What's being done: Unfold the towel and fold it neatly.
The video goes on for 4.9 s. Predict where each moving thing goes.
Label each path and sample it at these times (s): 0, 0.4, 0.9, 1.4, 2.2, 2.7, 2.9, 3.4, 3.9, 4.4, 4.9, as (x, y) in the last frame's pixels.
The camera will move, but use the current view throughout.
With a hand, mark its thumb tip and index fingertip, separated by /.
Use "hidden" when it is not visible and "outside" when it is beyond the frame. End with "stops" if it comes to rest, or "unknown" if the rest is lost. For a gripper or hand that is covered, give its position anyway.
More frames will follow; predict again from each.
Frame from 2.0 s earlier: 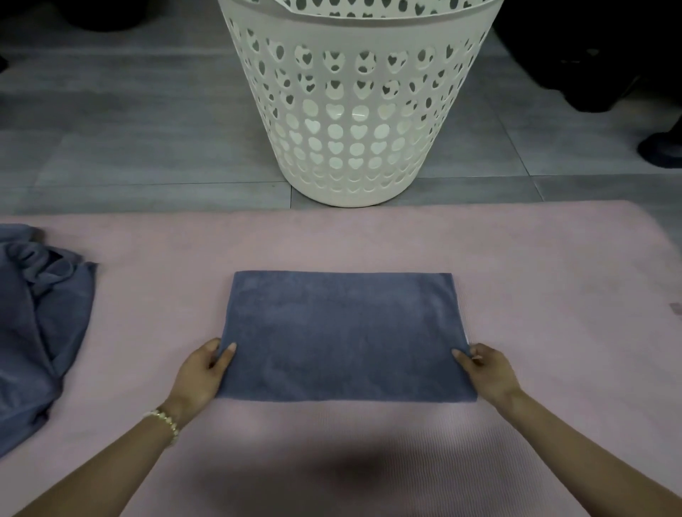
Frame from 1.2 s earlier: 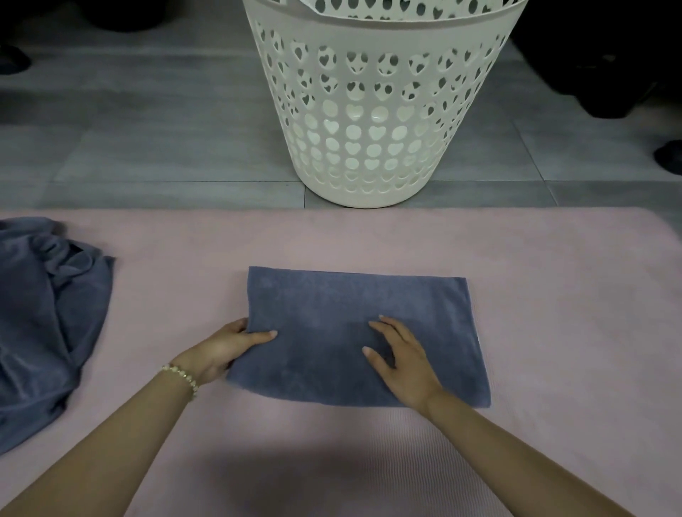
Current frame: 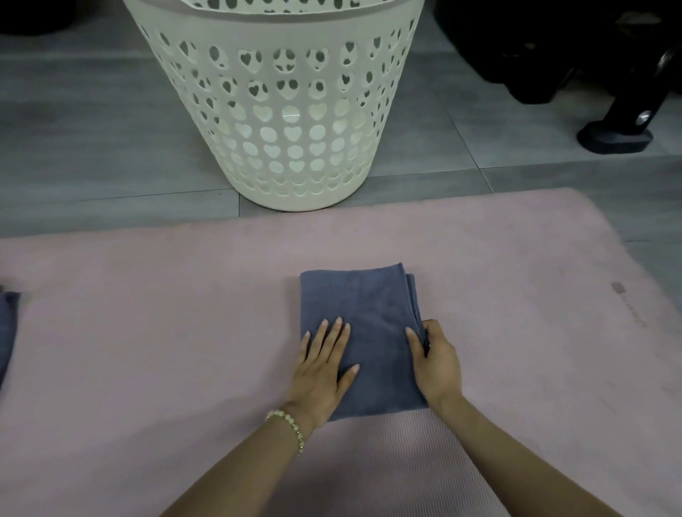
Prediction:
blue-grey towel: (362, 341) (363, 344) (364, 343) (335, 371) (325, 336) (325, 330) (322, 340) (320, 362) (317, 362) (319, 370) (349, 320)
left hand: (352, 356)/(340, 341) (336, 309)/(296, 292) (329, 292)/(336, 288) (285, 350)/(279, 362) (301, 379)/(298, 330) (304, 378)/(311, 359) (309, 367)/(301, 372) (257, 337)/(253, 348) (252, 341)/(243, 356) (263, 338)/(258, 347) (347, 333)/(329, 323)
right hand: (409, 329)/(413, 341) (391, 369)/(417, 368) (414, 358)/(403, 350) (390, 346)/(402, 370) (356, 352)/(357, 325) (350, 404)/(348, 350) (359, 395)/(349, 360) (365, 334)/(372, 331) (366, 319)/(383, 313) (294, 363)/(317, 338) (352, 299)/(346, 315)

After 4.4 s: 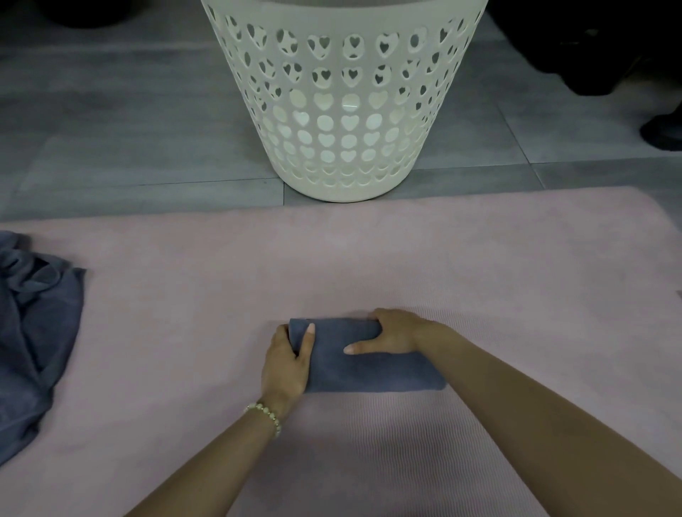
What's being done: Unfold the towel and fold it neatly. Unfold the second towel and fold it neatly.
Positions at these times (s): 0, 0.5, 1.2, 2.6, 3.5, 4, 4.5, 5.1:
blue-grey towel: (364, 360) (394, 314) (543, 263) (545, 231) stops
blue-grey towel with white logo: hidden hidden hidden hidden outside outside outside (222, 311)
left hand: (310, 325)/(304, 334) (399, 325)/(378, 314) (473, 241)/(448, 221) (401, 261)/(388, 236) outside outside outside (319, 336)/(305, 303)
right hand: (342, 351)/(360, 329) (404, 291)/(394, 307) (580, 248)/(558, 252) (482, 260)/(510, 244) (2, 397)/(24, 342) outside/(17, 395) (143, 288)/(129, 303) (464, 320)/(480, 339)

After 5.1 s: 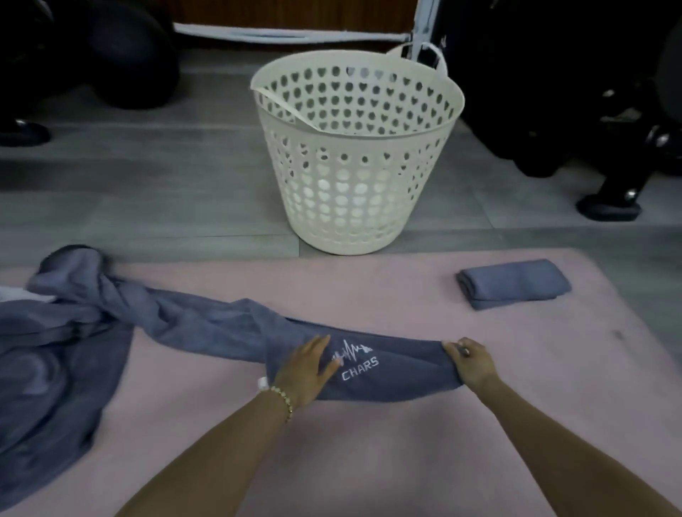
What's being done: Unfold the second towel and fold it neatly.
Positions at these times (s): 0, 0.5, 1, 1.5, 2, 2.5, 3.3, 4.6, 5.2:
blue-grey towel with white logo: (266, 336) (268, 337) (262, 338) (265, 338) (276, 348) (346, 354) (518, 383) (472, 377) (423, 388)
left hand: (338, 357)/(324, 333) (305, 372)/(296, 364) (287, 357)/(279, 349) (288, 354)/(291, 365) (389, 348)/(381, 331) (456, 320)/(444, 327) (546, 285)/(541, 287) (583, 448)/(549, 389) (441, 376)/(415, 357)
right hand: (446, 347)/(458, 360) (321, 350)/(321, 352) (323, 355)/(321, 365) (298, 408)/(306, 413) (432, 367)/(441, 384) (444, 351)/(428, 345) (625, 391)/(595, 394) (642, 500)/outside (466, 405)/(471, 397)

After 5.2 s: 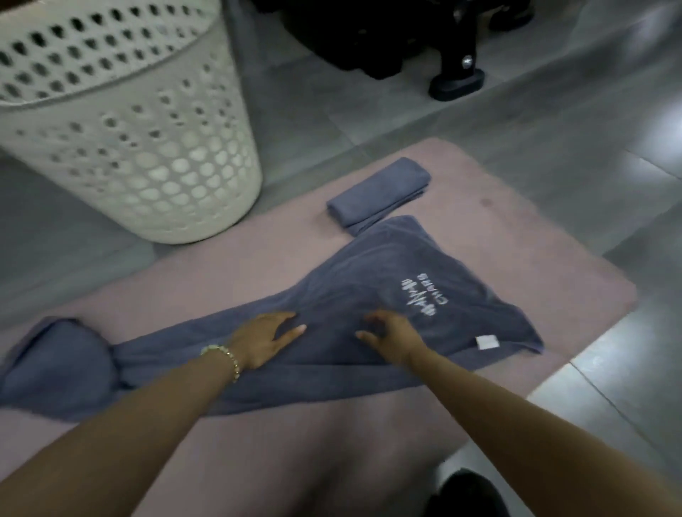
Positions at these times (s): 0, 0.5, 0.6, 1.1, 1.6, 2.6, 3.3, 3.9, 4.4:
blue-grey towel with white logo: (304, 341) (254, 358) (231, 362) (224, 394) (188, 418) (166, 424) (91, 481) (96, 499) (55, 508)
left hand: (306, 325)/(296, 313) (81, 439)/(90, 422) (68, 446)/(79, 429) (33, 471)/(72, 467) (7, 486)/(54, 470) outside outside outside outside
right hand: (356, 336)/(364, 324) (204, 400)/(230, 399) (191, 407)/(219, 401) (149, 449)/(173, 430) outside outside outside (1, 457)/(12, 439) outside

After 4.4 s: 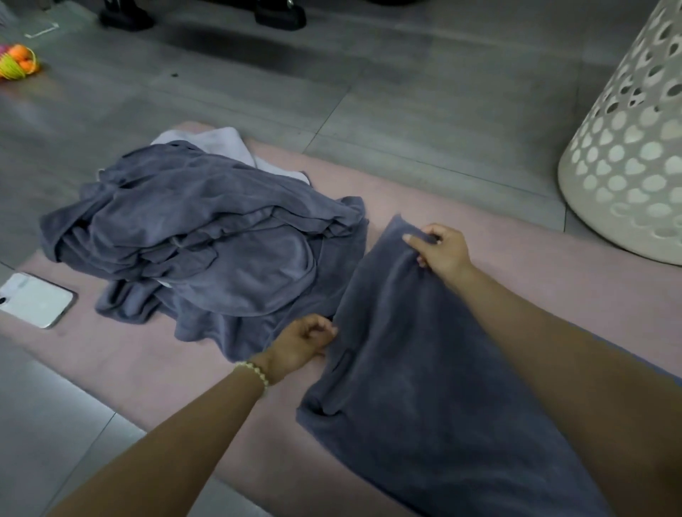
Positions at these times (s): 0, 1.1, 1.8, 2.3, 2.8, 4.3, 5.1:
blue-grey towel with white logo: (469, 405) outside outside outside outside outside outside
left hand: (336, 329)/(333, 335) (462, 366)/(480, 364) (512, 385)/(509, 347) (611, 368)/(590, 365) outside outside outside
right hand: (406, 239)/(416, 243) (476, 385)/(460, 385) (622, 448)/(624, 465) outside outside outside outside

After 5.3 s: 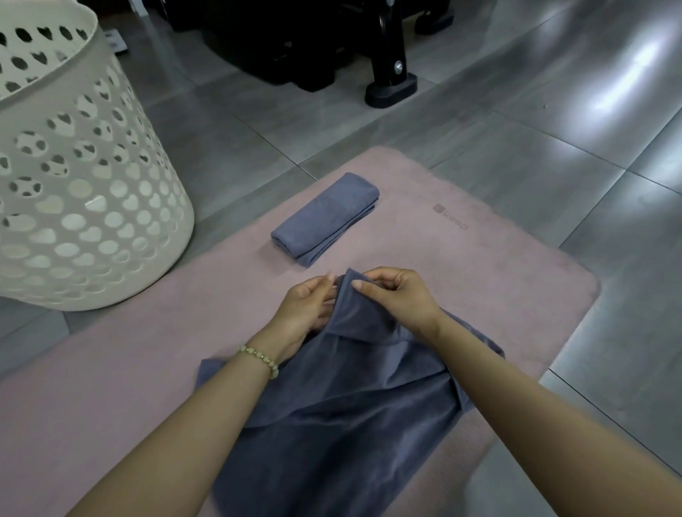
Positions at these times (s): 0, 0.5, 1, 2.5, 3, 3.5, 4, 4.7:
blue-grey towel with white logo: (336, 405) (339, 391) (362, 393) outside hidden hidden hidden (69, 483)
left hand: (338, 272)/(351, 280) (329, 245)/(329, 234) (340, 255)/(337, 250) unknown
right hand: (354, 282)/(352, 285) (384, 342)/(392, 315) (491, 395)/(515, 387) (414, 197)/(439, 216) unknown

